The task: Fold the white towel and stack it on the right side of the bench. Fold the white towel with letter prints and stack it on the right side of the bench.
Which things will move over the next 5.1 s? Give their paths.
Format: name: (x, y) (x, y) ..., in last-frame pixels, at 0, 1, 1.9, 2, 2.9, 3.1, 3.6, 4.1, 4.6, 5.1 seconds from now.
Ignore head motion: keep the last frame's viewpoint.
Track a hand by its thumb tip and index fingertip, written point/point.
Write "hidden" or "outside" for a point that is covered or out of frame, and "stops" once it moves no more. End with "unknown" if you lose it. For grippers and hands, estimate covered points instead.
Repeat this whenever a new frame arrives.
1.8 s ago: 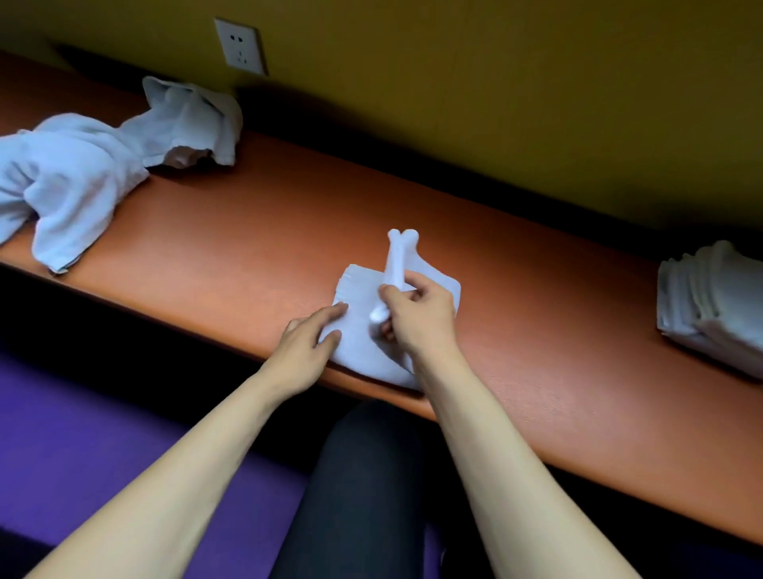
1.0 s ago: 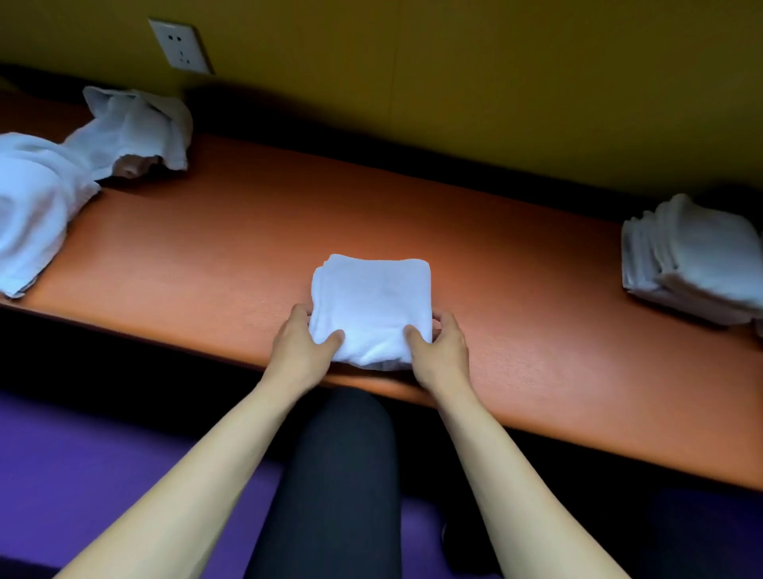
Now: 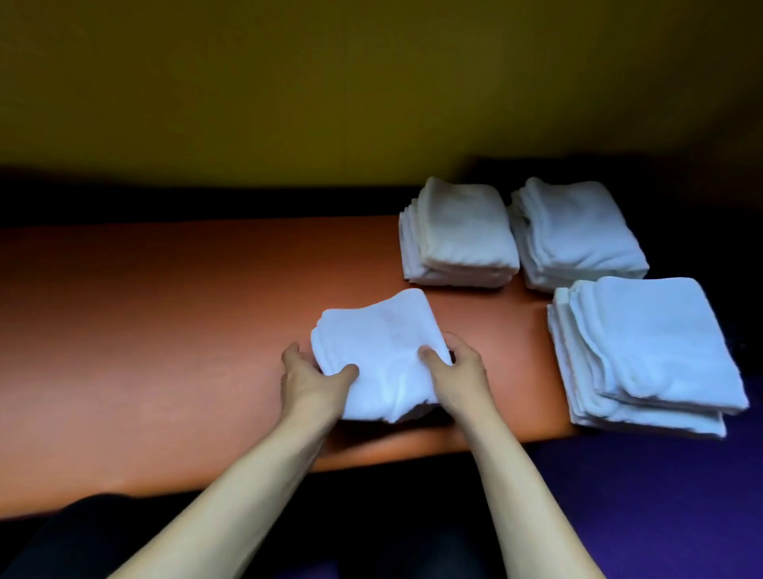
small folded white towel: (380, 356) (467, 222) stops
left hand: (354, 367)/(305, 347) (440, 235)/(437, 211) (213, 344)/(217, 315) (144, 362)/(153, 332) outside outside outside outside outside outside
right hand: (426, 350)/(420, 345) (498, 232)/(502, 218) (291, 315)/(291, 270) (228, 323)/(228, 280) outside outside outside outside/(2, 405) outside (58, 395)/(48, 387)

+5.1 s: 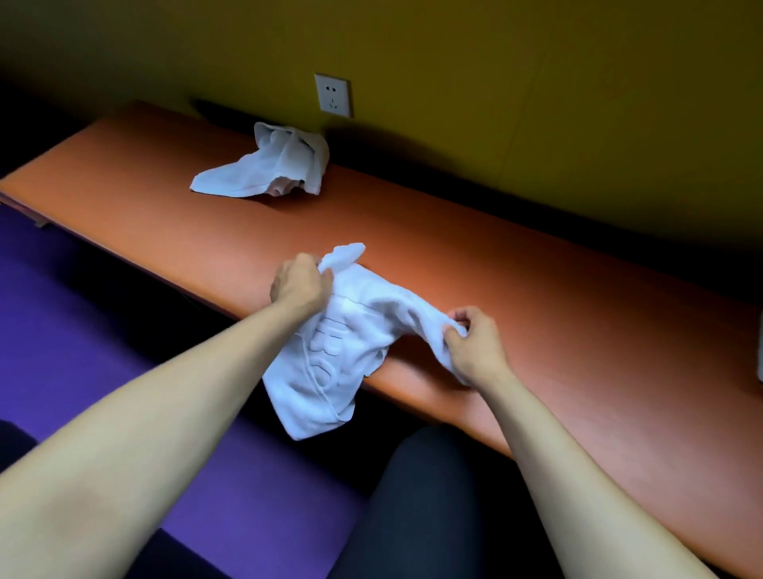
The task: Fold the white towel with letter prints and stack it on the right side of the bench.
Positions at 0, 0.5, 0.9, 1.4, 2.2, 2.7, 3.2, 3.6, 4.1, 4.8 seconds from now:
white towel with embossed letters: (340, 332) (430, 276) (561, 230) (738, 194) (704, 364) (647, 279) (574, 169) (577, 304) (631, 403) (506, 335)
left hand: (327, 268)/(325, 276) (295, 117)/(297, 143) outside unknown
right hand: (451, 331)/(445, 321) (688, 255)/(674, 242) outside unknown

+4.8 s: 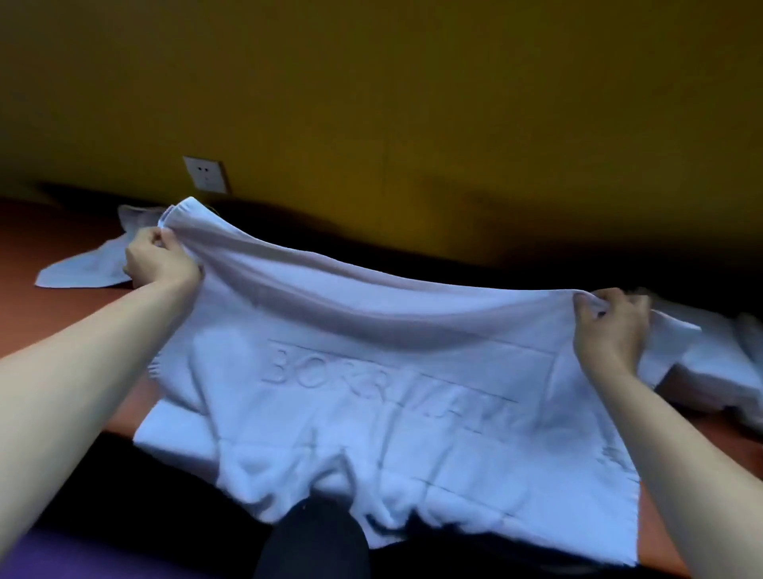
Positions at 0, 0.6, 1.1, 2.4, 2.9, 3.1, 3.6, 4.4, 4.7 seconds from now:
white towel with embossed letters: (393, 388) (384, 381) (398, 394) (384, 379) (333, 375) (332, 373) (335, 367) (283, 370) (259, 374)
left hand: (159, 234)/(175, 237) (265, 266)/(242, 246) (407, 390)/(403, 358) (463, 446)/(454, 442) (295, 442)/(301, 422) (254, 342)/(261, 330) (273, 292)/(268, 279) (175, 399)/(178, 401) (121, 415)/(123, 418)
right hand: (582, 296)/(593, 300) (530, 302)/(544, 288) (560, 378)/(570, 357) (562, 321)/(559, 323) (391, 264)/(385, 272) (373, 286)/(364, 293) (372, 286)/(361, 292) (299, 212)/(295, 220) (234, 224)/(233, 226)

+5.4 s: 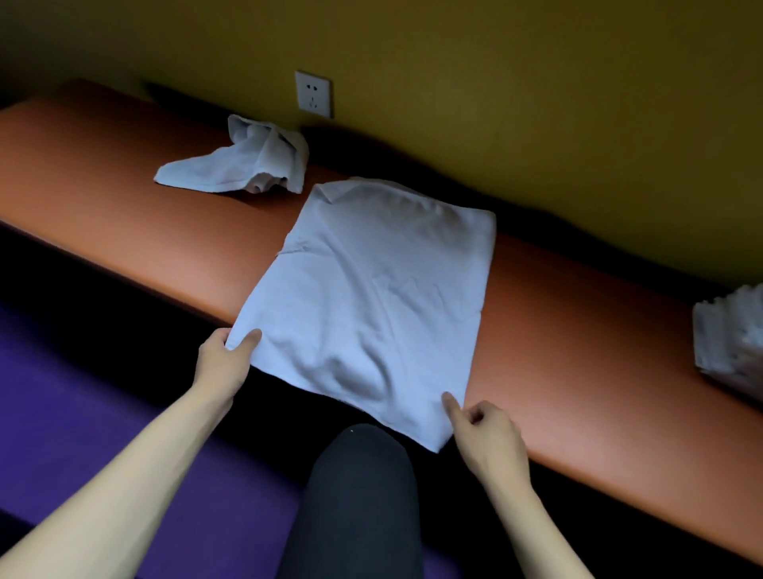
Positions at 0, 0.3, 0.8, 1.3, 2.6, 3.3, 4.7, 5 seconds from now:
white towel with embossed letters: (376, 304) (393, 300) (449, 345) (432, 326) (451, 319) (444, 268) (528, 341) (538, 345)
left hand: (257, 332)/(253, 339) (278, 317)/(279, 323) (322, 383)/(315, 395) (326, 293)/(323, 268) (346, 376)/(351, 365) (345, 186)/(334, 216) (488, 320)/(505, 298) (514, 433)/(536, 415)
right hand: (450, 398)/(466, 430) (503, 387)/(503, 401) (617, 402)/(610, 397) (529, 323)/(521, 326) (582, 328)/(576, 338) (555, 213)/(548, 232) (560, 392)/(594, 368) (564, 401)/(597, 375)

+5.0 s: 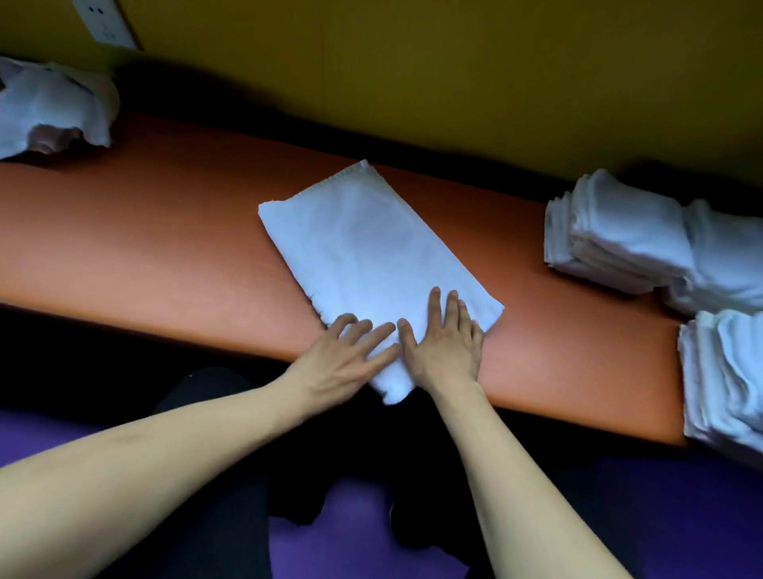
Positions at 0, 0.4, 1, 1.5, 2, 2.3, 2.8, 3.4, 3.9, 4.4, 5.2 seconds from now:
white towel with embossed letters: (376, 269) (390, 277) (393, 359) (358, 313) (378, 325) (447, 358) (642, 360) outside (703, 205) (699, 206) (714, 207)
left hand: (355, 359)/(380, 338) (379, 379)/(401, 352) (305, 339)/(310, 346) (305, 294)/(277, 263) (319, 329)/(267, 296) (367, 339)/(344, 358) (536, 333)/(515, 328) (638, 183)/(624, 203) (622, 196)/(618, 199) (644, 239)/(629, 249) (620, 224)/(603, 226)
right hand: (406, 319)/(441, 287) (432, 334)/(434, 321) (478, 344)/(472, 337) (415, 264)/(423, 268) (429, 316)/(450, 331) (472, 333)/(482, 353) (638, 357)/(645, 358) outside (679, 200)/(674, 208) (688, 190)/(722, 192) (694, 221)/(709, 205)

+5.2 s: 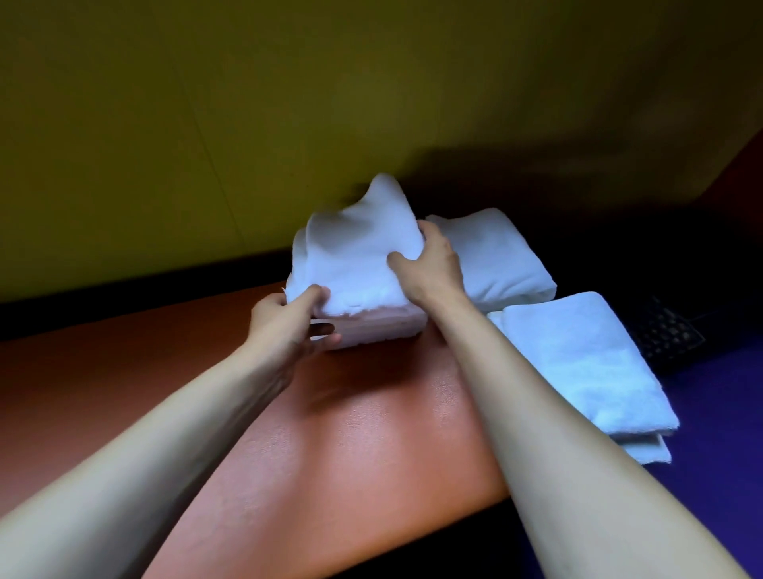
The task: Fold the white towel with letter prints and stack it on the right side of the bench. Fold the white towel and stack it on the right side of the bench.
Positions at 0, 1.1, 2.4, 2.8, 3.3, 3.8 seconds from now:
white towel with embossed letters: (355, 257) (498, 220) (460, 276) stops
left hand: (327, 291)/(319, 298) (488, 259)/(465, 268) (44, 485)/(75, 427) outside outside outside
right hand: (398, 254)/(409, 231) (530, 226)/(550, 200) (168, 406)/(169, 349) outside outside outside

